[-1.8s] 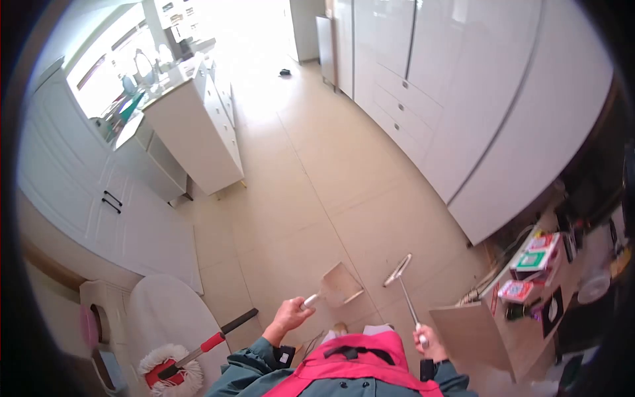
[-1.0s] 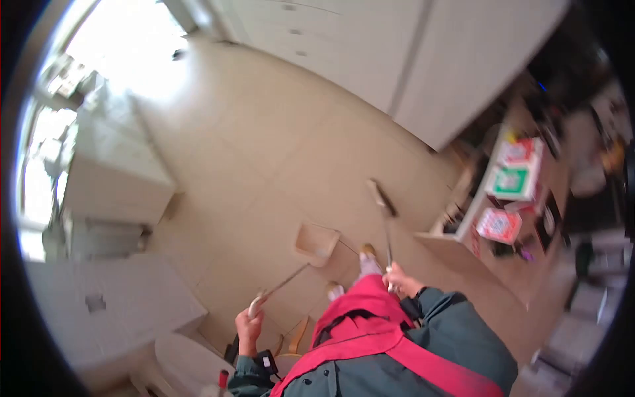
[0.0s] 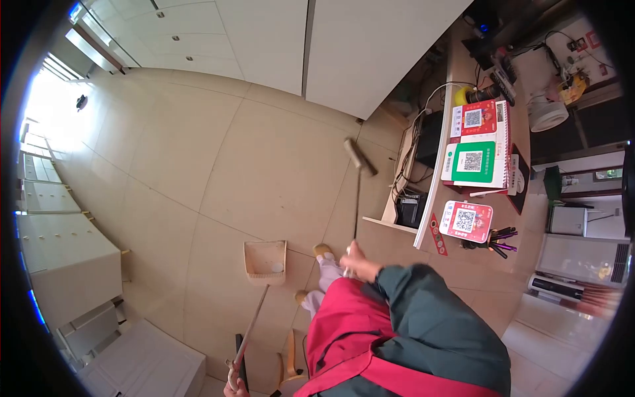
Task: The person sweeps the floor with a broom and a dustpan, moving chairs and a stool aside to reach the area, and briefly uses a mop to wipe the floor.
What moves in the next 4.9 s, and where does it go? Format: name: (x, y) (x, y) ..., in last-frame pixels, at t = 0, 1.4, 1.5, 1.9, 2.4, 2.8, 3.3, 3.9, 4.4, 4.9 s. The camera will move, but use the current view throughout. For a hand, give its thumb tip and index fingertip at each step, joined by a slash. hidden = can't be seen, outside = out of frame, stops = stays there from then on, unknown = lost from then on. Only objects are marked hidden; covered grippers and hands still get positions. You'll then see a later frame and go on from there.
long-handled broom: (360, 160) (316, 266) (298, 269) (229, 247) (272, 264) (247, 309) (295, 342) (287, 373) (277, 358) (284, 368)
beige long-handled dustpan: (265, 263) (217, 348) (215, 351) (220, 366) (267, 386) (335, 385) (387, 396) outside outside outside
left hand: (240, 378)/(235, 368) outside outside outside outside outside (438, 393)/(442, 392) outside stops
right hand: (344, 260)/(352, 243) (307, 328)/(307, 326) (279, 318)/(281, 317) (281, 312)/(281, 305) (310, 302)/(308, 296) (376, 314)/(359, 310) (352, 335)/(350, 335) (354, 368)/(345, 369) (319, 354)/(319, 354) outside

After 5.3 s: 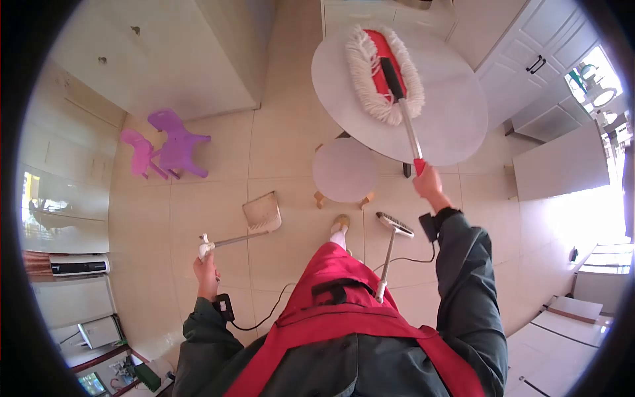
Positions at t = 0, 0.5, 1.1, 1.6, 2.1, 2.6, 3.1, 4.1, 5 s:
long-handled broom: (395, 226) (395, 226) (395, 226) (395, 226) (393, 236) (389, 234) (271, 170) (250, 139) (271, 111)
beige long-handled dustpan: (262, 214) (266, 213) (262, 215) (260, 219) (256, 225) (250, 220) (208, 179) (195, 149) (206, 150)
red and white duster mop: (392, 79) (348, 183) (516, 231) (417, 66) stops
small round stool with wooden legs: (344, 171) (344, 171) (344, 171) (344, 171) (344, 171) (344, 171) (344, 171) (344, 171) (297, 92)
left hand: (210, 252)/(210, 257) (214, 247)/(213, 251) (210, 248)/(209, 250) (216, 251)/(215, 254) (218, 261)/(217, 263) (217, 254)/(216, 257) (178, 228)/(178, 233) (170, 181)/(169, 185) (179, 173)/(178, 179)
right hand: (419, 174)/(420, 171) (406, 254)/(400, 248) (458, 310)/(464, 307) (398, 260)/(406, 252) (387, 297)/(386, 292) (398, 299)/(394, 302) (359, 243)/(361, 242) (299, 172)/(300, 170) (321, 149)/(323, 151)

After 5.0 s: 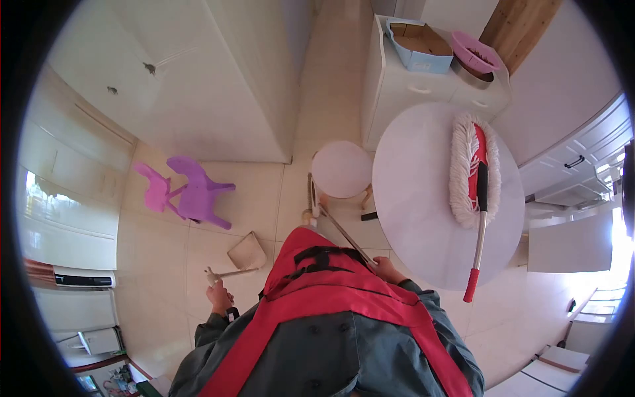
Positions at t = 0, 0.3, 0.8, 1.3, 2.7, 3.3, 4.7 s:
long-handled broom: (315, 198) (346, 194) (355, 210) (358, 261) (387, 290) (370, 267) (449, 283)
beige long-handled dustpan: (247, 253) (251, 249) (269, 235) (303, 223) (335, 249) (325, 253) (401, 309)
small round stool with wooden legs: (341, 170) (359, 157) (364, 156) (364, 156) (364, 156) (364, 156) hidden
left hand: (219, 279)/(218, 284) (219, 285)/(217, 289) (222, 254)/(219, 256) (234, 239)/(232, 236) (263, 238)/(261, 234) (250, 246)/(248, 245) (343, 299)/(340, 297)
right hand: (370, 264)/(371, 263) (376, 271)/(379, 274) (363, 296)/(363, 292) (327, 353)/(331, 348) (318, 375)/(323, 373) (311, 352)/(312, 350) (407, 339)/(406, 338)

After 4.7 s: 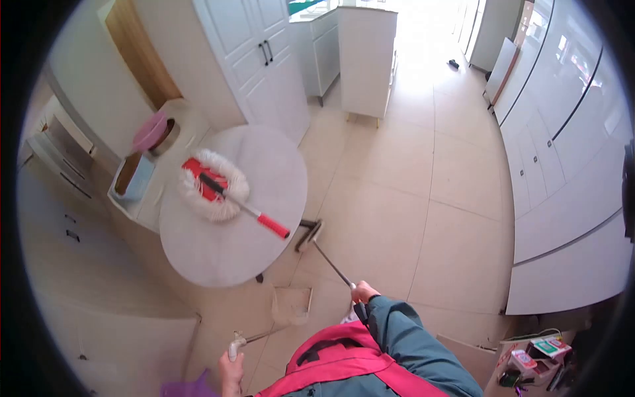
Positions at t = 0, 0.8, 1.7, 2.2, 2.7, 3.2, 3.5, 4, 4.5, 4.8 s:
long-handled broom: (311, 236) (346, 181) (309, 147) (279, 173) (296, 159) (258, 145) (284, 166) (363, 137) (284, 151) (297, 143)
beige long-handled dustpan: (291, 306) (319, 219) (321, 185) (320, 180) (315, 187) (313, 188) (313, 176) (322, 177) (321, 175) (334, 156)
left hand: (241, 355)/(239, 357) (286, 273)/(282, 279) (322, 241)/(326, 248) (336, 216)/(343, 218) (338, 231)/(344, 232) (338, 229)/(339, 234) (337, 222)/(340, 226) (339, 228)/(344, 232) (343, 221)/(348, 227) (356, 187)/(356, 193)
right hand: (355, 298)/(357, 297) (412, 252)/(415, 253) (404, 160)/(404, 163) (325, 175)/(326, 176) (385, 154)/(383, 157) (298, 173)/(301, 173) (374, 179)/(373, 179) (432, 137)/(437, 140) (367, 148)/(365, 147) (358, 150)/(354, 151)

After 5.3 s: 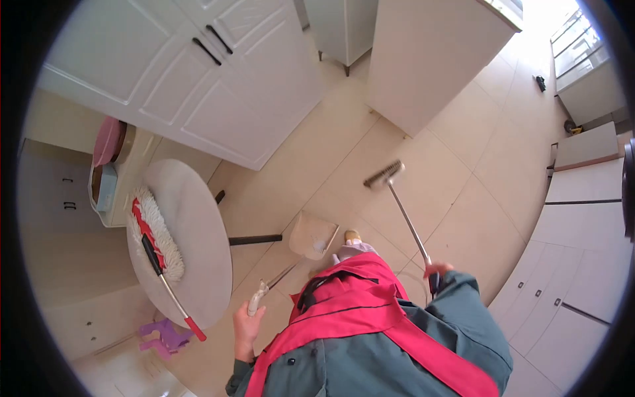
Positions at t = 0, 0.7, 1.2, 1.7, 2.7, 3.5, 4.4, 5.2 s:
long-handled broom: (385, 176) (352, 119) (322, 77) (350, 49) (457, 248) (375, 329) (444, 325) (478, 305)
beige long-handled dustpan: (313, 236) (316, 141) (288, 101) (296, 96) (434, 171) (475, 254) (481, 229) (467, 298)
left hand: (263, 308)/(255, 312) (248, 189)/(238, 191) (241, 150)/(233, 153) (237, 141)/(231, 143) (393, 159)/(387, 149) (467, 159)/(462, 155) (474, 172)/(473, 162) (484, 241)/(482, 236)
right hand: (425, 271)/(424, 274) (396, 215)/(397, 232) (336, 141)/(339, 134) (339, 104)/(344, 101) (354, 323)/(355, 324) (348, 306)/(351, 308) (368, 315)/(371, 319) (449, 296)/(450, 297)

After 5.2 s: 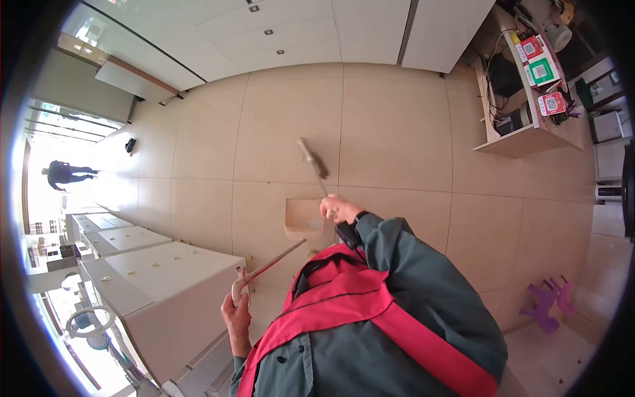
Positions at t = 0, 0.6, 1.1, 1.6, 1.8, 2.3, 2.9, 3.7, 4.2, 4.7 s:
long-handled broom: (312, 160) (424, 132) (451, 163) (294, 85) (309, 68) (446, 110) (411, 54) (303, 38) (383, 71) (256, 81)
beige long-handled dustpan: (305, 218) (319, 183) (319, 152) (295, 120) (289, 106) (296, 76) (299, 66) (298, 81) (278, 102) (267, 142)
left hand: (244, 295)/(243, 300) (256, 250)/(254, 255) (254, 208)/(253, 216) (245, 171)/(245, 179) (247, 150)/(248, 158) (245, 119)/(245, 126) (267, 116)/(268, 123) (296, 131)/(300, 136) (283, 158)/(288, 163) (318, 172)/(319, 180)
right hand: (323, 213)/(324, 207) (445, 233)/(445, 221) (437, 209)/(439, 206) (355, 135)/(352, 130) (385, 131)/(382, 126) (453, 151)/(454, 151) (392, 83)/(394, 84) (386, 45)/(381, 44) (387, 65)/(391, 64) (273, 69)/(275, 68)

